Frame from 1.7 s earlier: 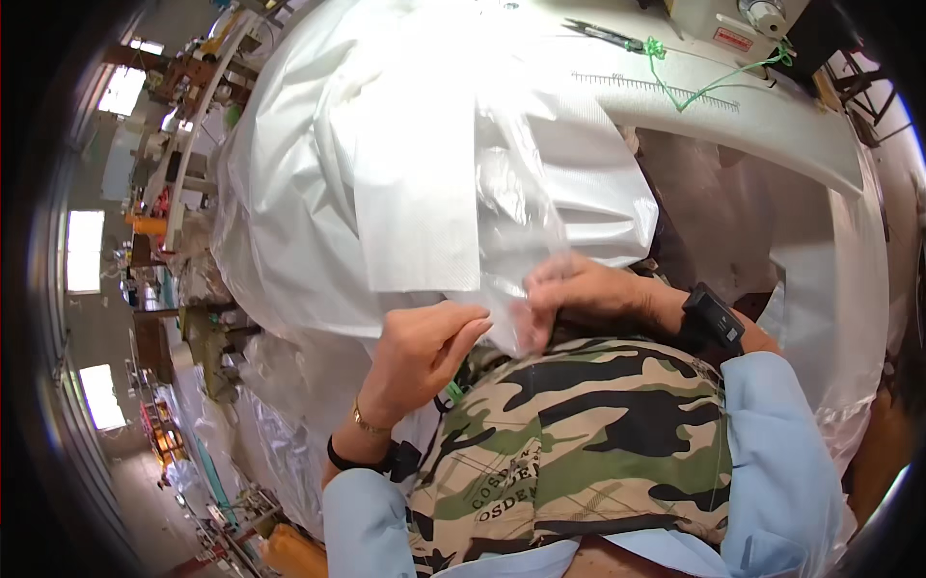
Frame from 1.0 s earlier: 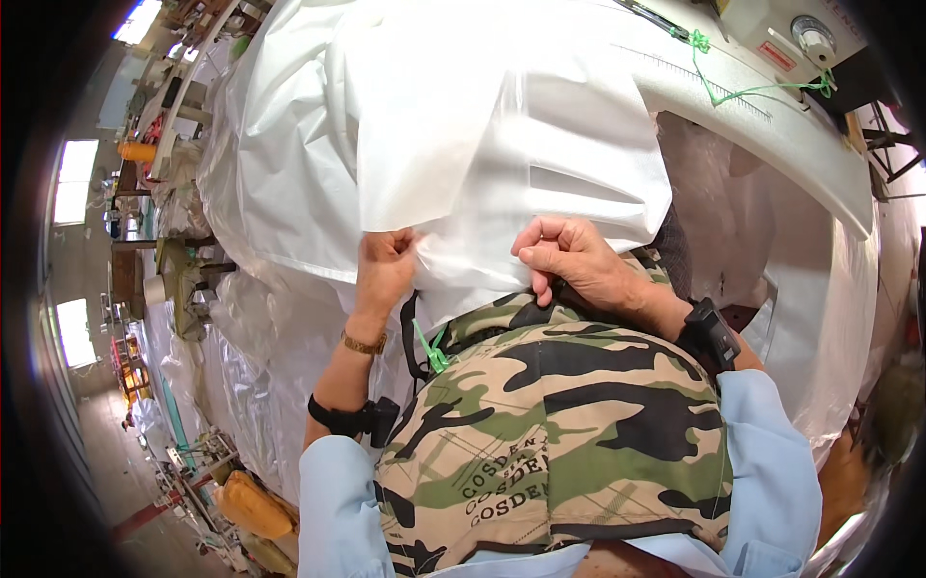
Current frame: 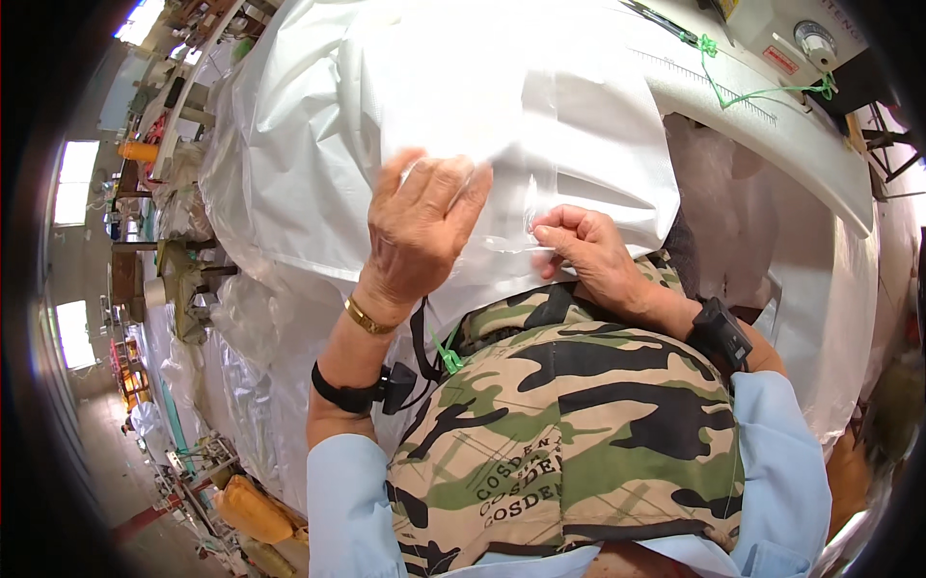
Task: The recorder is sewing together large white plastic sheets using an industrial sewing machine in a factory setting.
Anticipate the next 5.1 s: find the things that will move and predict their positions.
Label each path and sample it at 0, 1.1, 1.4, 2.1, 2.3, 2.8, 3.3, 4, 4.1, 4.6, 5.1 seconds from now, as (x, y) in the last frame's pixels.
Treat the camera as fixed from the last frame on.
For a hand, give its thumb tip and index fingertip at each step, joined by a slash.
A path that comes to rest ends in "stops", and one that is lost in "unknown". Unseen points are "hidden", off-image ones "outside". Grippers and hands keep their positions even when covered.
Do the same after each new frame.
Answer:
large white woven plastic sheet: (420, 130) (435, 128) (421, 134) (386, 139) (383, 137) (393, 99) (369, 49) (356, 136) (354, 147) (352, 155) (341, 130)
clear plastic sheet: (499, 224) (491, 213) (470, 247) (493, 234) hidden hidden hidden (368, 276) (369, 272) (360, 279) (360, 270)
left hand: (471, 201)/(488, 172) (476, 207)/(481, 204) (456, 197)/(462, 213) (511, 206)/(506, 218) (496, 211)/(496, 223) (335, 165)/(342, 165) (379, 207)/(397, 200) (457, 248)/(460, 254) (460, 252)/(464, 259) (463, 262)/(438, 205) (455, 247)/(445, 217)
right hand: (537, 231)/(529, 233) (487, 288)/(477, 270) (606, 188)/(615, 138) (520, 301)/(553, 287) (492, 315)/(517, 301) (481, 166)/(495, 121) (372, 193)/(353, 167) (484, 229)/(465, 224) (485, 235)/(474, 229) (472, 243)/(468, 231) (466, 192)/(464, 181)

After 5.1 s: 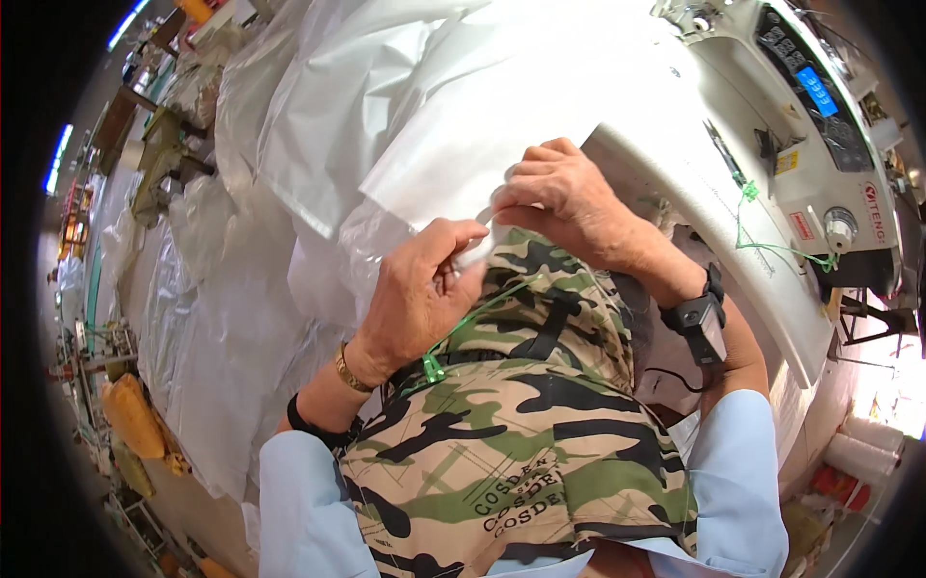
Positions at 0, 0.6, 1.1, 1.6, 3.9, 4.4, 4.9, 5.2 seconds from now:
large white woven plastic sheet: (420, 101) (430, 74) (453, 70) (485, 46) (452, 14) (439, 34) (465, 21) (473, 16)
clear plastic sheet: (373, 246) (354, 230) (382, 225) (406, 211) (415, 13) (386, 133) (422, 149) (466, 111)
left hand: (472, 266)/(477, 236) (461, 239)/(477, 225) (469, 272)/(489, 243) (486, 265)/(500, 253) (498, 159)/(518, 139) (493, 204)/(506, 190) (518, 215)/(526, 205) (548, 166)/(549, 162)
right hand: (504, 222)/(506, 210) (548, 171)/(577, 143) (590, 120)/(608, 86) (588, 98)/(619, 78) (498, 126)/(502, 104) (587, 119)/(594, 115) (617, 91)/(624, 70) (614, 91)/(629, 66)

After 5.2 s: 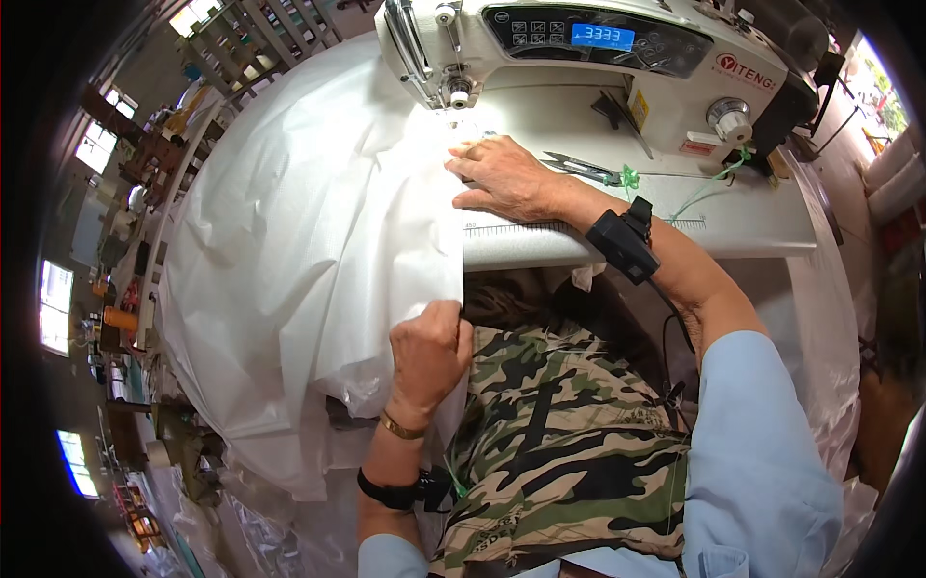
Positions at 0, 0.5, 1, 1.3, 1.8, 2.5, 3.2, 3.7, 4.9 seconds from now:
large white woven plastic sheet: (311, 253) (305, 228) (315, 226) (314, 244) (327, 229) (323, 205) (300, 191) (299, 202) (298, 244)
clear plastic sheet: (362, 387) (388, 306) (423, 218) (425, 265) (425, 265) (424, 242) hidden hidden hidden
left hand: (459, 321)/(457, 317) (457, 204)/(451, 209) (463, 264)/(450, 240) (465, 309)/(454, 314) (462, 347)/(459, 347) (458, 276)/(461, 257) (448, 206)/(447, 212) (449, 202)/(448, 208) (452, 209)/(452, 217)
right hand: (458, 203)/(452, 164) (467, 176)/(459, 162) (466, 177)/(457, 170) (467, 177)/(456, 171) (469, 178)/(457, 174) (464, 185)/(456, 176) (458, 191)/(452, 171) (460, 189)/(452, 167) (473, 104)/(481, 118)

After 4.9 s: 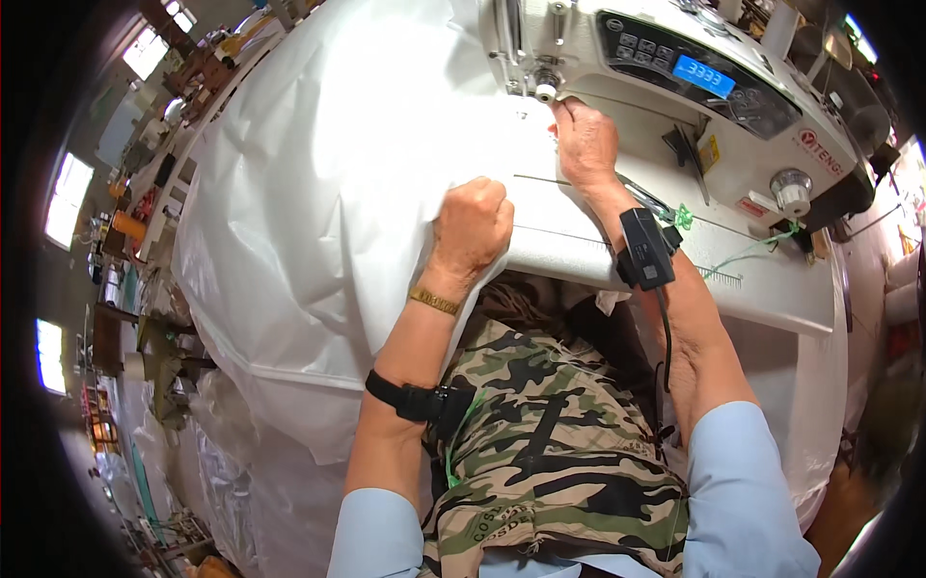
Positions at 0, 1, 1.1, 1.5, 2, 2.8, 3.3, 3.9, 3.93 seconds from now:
large white woven plastic sheet: (333, 195) (326, 245) (334, 251) (333, 279) (383, 351) (365, 301) (322, 342) (260, 369) (262, 356)
clear plastic sheet: hidden hidden hidden hidden hidden (368, 220) (375, 235) (390, 170) (366, 200)
left hand: (502, 201)/(499, 208) (462, 321)/(466, 293) (444, 365)/(445, 340) (434, 383)/(427, 368) (409, 415)/(403, 394) (209, 289)/(193, 287) (273, 337)/(271, 331) (412, 334)/(405, 313) (385, 322)/(375, 302)
right hand: (548, 101)/(550, 116) (503, 266)/(516, 261) (495, 336)/(482, 316) (457, 367)/(434, 346) (649, 243)/(632, 251) (624, 378)/(597, 350) (414, 200)/(399, 209) (279, 362)/(239, 260) (319, 319)/(289, 227)

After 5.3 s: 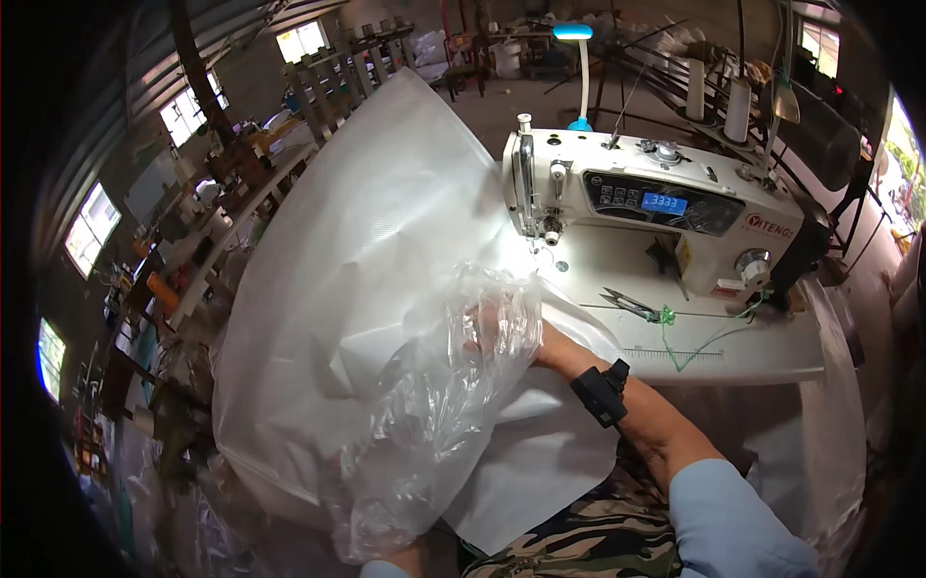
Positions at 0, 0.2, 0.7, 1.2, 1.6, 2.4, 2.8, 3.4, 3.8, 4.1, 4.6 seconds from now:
large white woven plastic sheet: (369, 282) (348, 255) (362, 246) (367, 276) (353, 288) (352, 331) (366, 324) (357, 339) stops
clear plastic sheet: (434, 405) (404, 405) (388, 381) (402, 395) (412, 398) (401, 448) (419, 416) (406, 401) (348, 393) (351, 390) (358, 416)
left hand: (384, 449)/(382, 443) (338, 396)/(337, 391) (347, 290)/(346, 288) (359, 297)/(358, 295) (372, 358)/(373, 356) (221, 546)/(221, 542) (403, 378)/(431, 352) (334, 443)/(336, 436) (221, 468)/(221, 453) (185, 455)/(184, 447) (346, 477)/(344, 441)
right hand: (470, 346)/(469, 321) (457, 349)/(450, 337) (425, 359)/(422, 326) (417, 358)/(416, 340) (470, 415)/(460, 417) (439, 465)/(440, 469) (444, 461)/(449, 457) (497, 439)/(496, 432) (446, 406)/(428, 388) (487, 373)/(481, 368) (438, 427)/(409, 381)

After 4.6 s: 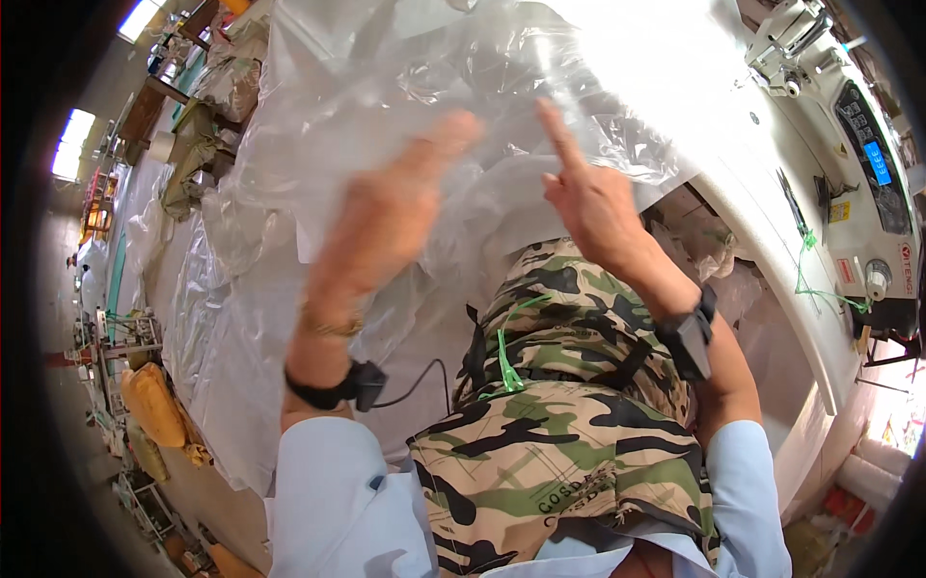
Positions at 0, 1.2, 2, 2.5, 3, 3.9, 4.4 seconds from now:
large white woven plastic sheet: (463, 94) (463, 94) (463, 94) (565, 59) (551, 69) (664, 111) (631, 123)
clear plastic sheet: (449, 130) (390, 200) (483, 188) (475, 184) (521, 183) (568, 180) (544, 201)
left hand: (416, 190)/(449, 135) (126, 288)/(126, 286) (550, 124)/(565, 76) (463, 41)/(454, 21) (558, 114)/(559, 84) (657, 255)/(653, 251) (645, 254)/(634, 251)
right hand: (559, 179)/(562, 108) (504, 273)/(500, 268) (656, 224)/(668, 214) (616, 256)/(597, 272) (600, 229)/(600, 218) (609, 322)/(615, 327) (587, 335)/(598, 328)

